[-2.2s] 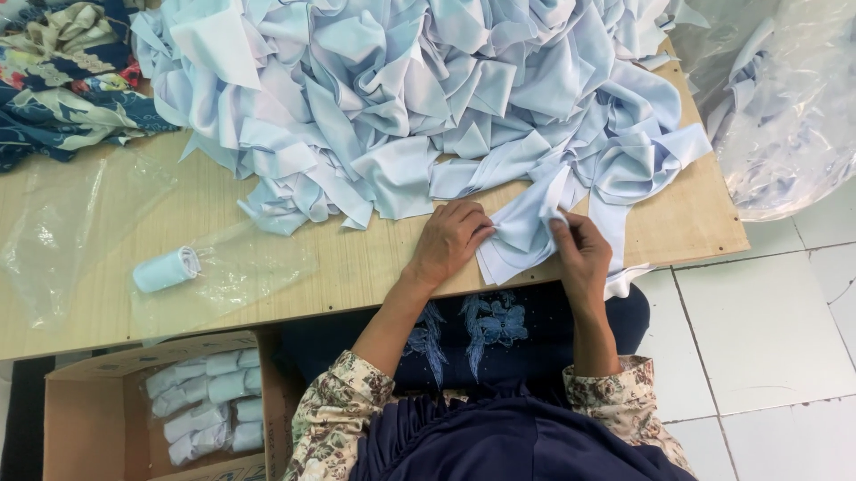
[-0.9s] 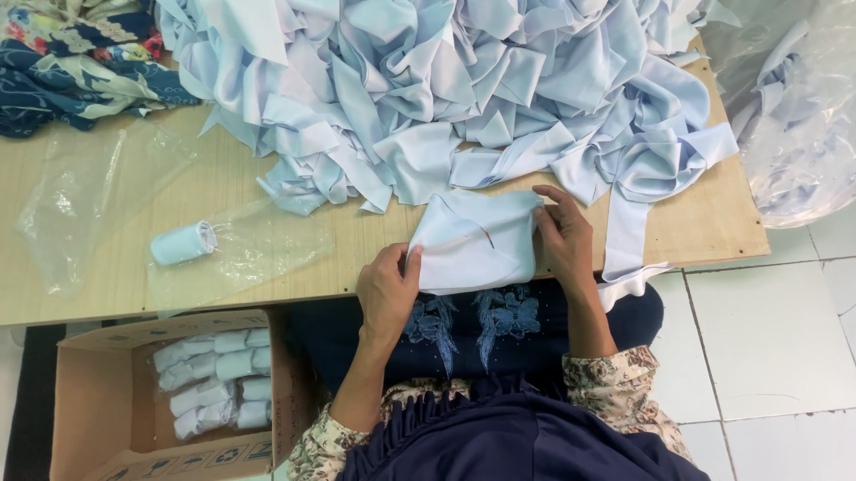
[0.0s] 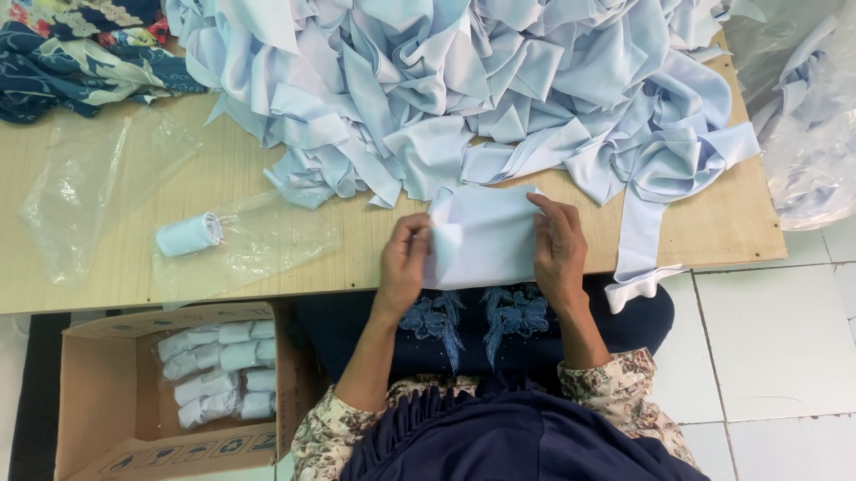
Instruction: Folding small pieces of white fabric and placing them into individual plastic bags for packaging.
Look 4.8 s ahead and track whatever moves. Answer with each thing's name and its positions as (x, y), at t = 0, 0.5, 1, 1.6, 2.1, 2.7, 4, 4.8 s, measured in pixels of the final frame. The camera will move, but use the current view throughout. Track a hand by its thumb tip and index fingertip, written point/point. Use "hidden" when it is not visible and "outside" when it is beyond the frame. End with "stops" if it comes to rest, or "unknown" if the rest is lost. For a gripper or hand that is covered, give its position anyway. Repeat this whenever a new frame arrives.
pale blue-white curved fabric piece: (484, 249) (452, 248) (484, 249) (484, 252) (474, 260) (423, 256) (423, 256) (503, 270)
pale blue-white curved fabric piece: (484, 235) (446, 235) (475, 239) (475, 243) (457, 243) (471, 217) (484, 201) (475, 201)
left hand: (426, 231)/(435, 227) (359, 231)/(341, 210) (393, 253)/(387, 226) (378, 244)/(375, 234) (398, 240)/(394, 236) (481, 281)/(476, 269) (415, 230)/(416, 211) (408, 287)/(410, 278)
right hand: (543, 218)/(530, 195) (543, 217)/(547, 177) (583, 221)/(587, 187) (591, 205)/(591, 185) (470, 237)/(458, 212) (481, 208)/(490, 202) (596, 218)/(601, 203) (558, 283)/(569, 282)

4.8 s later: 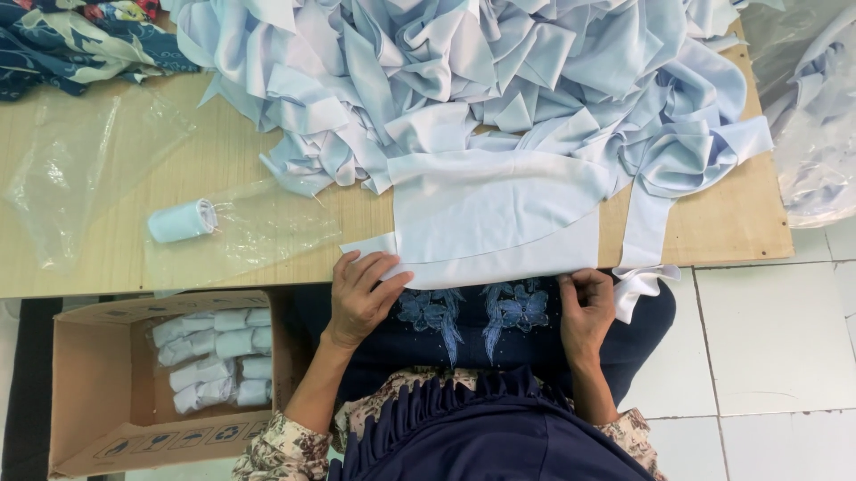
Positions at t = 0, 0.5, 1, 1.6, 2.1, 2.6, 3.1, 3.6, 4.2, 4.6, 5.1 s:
pale blue-white curved fabric piece: (508, 265) (498, 276) (512, 269) (496, 275) (486, 251) stops
left hand: (409, 282)/(412, 273) (406, 299)/(408, 289) (410, 293)/(406, 285) (392, 278)/(400, 275) (372, 256)/(380, 244) (376, 275)/(376, 240) (382, 214)/(397, 192) (431, 176)/(437, 158) (462, 179)/(468, 154) (464, 185)/(471, 165) (479, 205)/(485, 191)
right hand: (564, 278)/(575, 277) (527, 294)/(535, 292) (442, 274)/(435, 274) (584, 272)/(567, 273) (592, 243)/(589, 224) (592, 242)/(599, 216) (580, 208)/(582, 185) (535, 178)/(530, 164) (532, 193)/(533, 179) (521, 204)/(525, 190) (533, 221)/(527, 204)

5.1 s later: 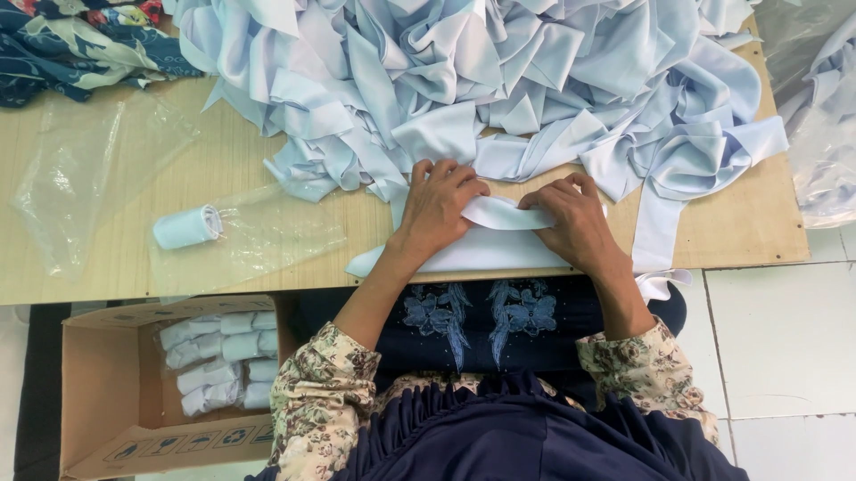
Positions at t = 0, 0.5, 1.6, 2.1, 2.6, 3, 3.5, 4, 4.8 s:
pale blue-white curved fabric piece: (500, 214) (501, 233) hidden hidden hidden hidden hidden hidden hidden
left hand: (480, 205)/(485, 191) (464, 251)/(480, 244) (419, 263)/(422, 257) (411, 260)/(416, 246) (468, 246)/(485, 234) (557, 246)/(571, 242) (561, 251)/(579, 246) (553, 246)/(577, 239) (555, 251)/(559, 238)
right hand: (534, 221)/(527, 204) (540, 252)/(529, 247) (602, 247)/(596, 235) (596, 243)/(595, 221) (595, 244)/(596, 217) (596, 246)/(596, 219) (593, 242)/(610, 223) (593, 244)/(601, 214) (586, 254)/(608, 195)

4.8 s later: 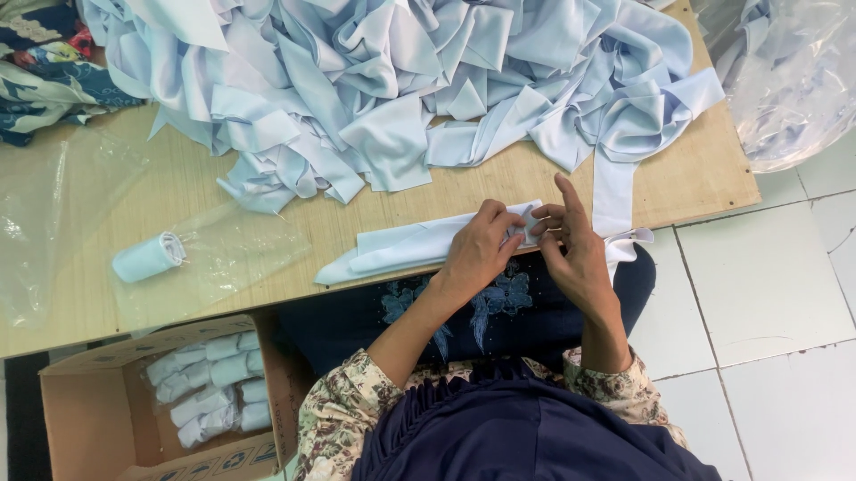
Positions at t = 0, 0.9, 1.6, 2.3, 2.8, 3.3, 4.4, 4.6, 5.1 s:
pale blue-white curved fabric piece: (441, 243) (439, 245) (434, 246) (497, 223) (495, 224) (498, 224) (470, 231) (467, 232) (449, 236)
left hand: (518, 236)/(520, 224) (516, 233)/(522, 216) (499, 213)/(500, 197) (497, 213)/(500, 190) (501, 214)/(496, 191) (492, 220)/(493, 194) (459, 231)/(462, 205) (452, 234)/(452, 207) (445, 239)/(444, 213)
right hand: (548, 236)/(559, 175) (525, 238)/(545, 193) (518, 237)/(530, 208) (528, 217)/(543, 182) (503, 239)/(508, 199) (502, 226)/(522, 187) (470, 235)/(492, 191) (468, 237)/(486, 192) (462, 233)/(438, 198)

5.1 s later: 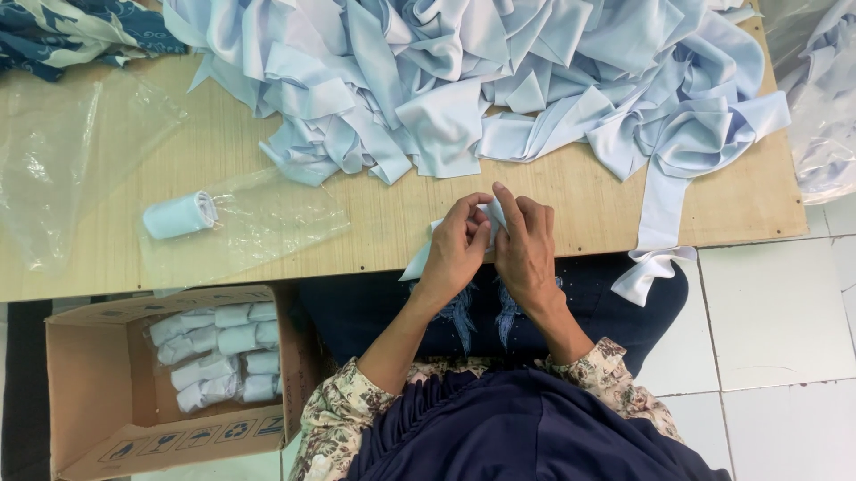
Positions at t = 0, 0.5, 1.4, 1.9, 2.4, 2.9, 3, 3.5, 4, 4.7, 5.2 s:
pale blue-white curved fabric piece: (492, 223) (496, 222) (489, 214) (487, 208) (487, 209) (483, 206) (483, 203) (481, 203) stops
left hand: (485, 226)/(488, 199) (476, 224)/(482, 199) (463, 249)/(466, 237) (511, 253)/(499, 256) (504, 254)/(495, 255) (485, 268)/(501, 235) (478, 253)/(494, 241) (494, 242)/(484, 247) (482, 226)/(482, 225) stops
right hand: (505, 222)/(492, 182) (495, 225)/(526, 179) (497, 200)/(492, 152) (496, 195)/(491, 148) (495, 195)/(488, 151) (492, 190)/(484, 147) (489, 190)/(482, 148) (490, 191)/(482, 149) (489, 194)/(482, 151) (487, 211)/(473, 194) (479, 205)/(476, 176)

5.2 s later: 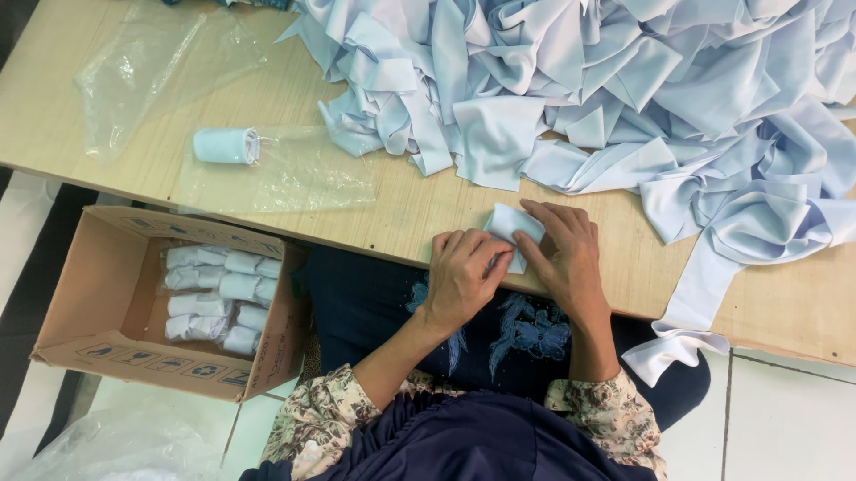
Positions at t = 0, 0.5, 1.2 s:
left hand: (511, 254)/(508, 249) (511, 254)/(496, 236) (496, 245)/(486, 211)
right hand: (515, 233)/(520, 204) (515, 235)/(514, 214) (510, 253)/(510, 222)

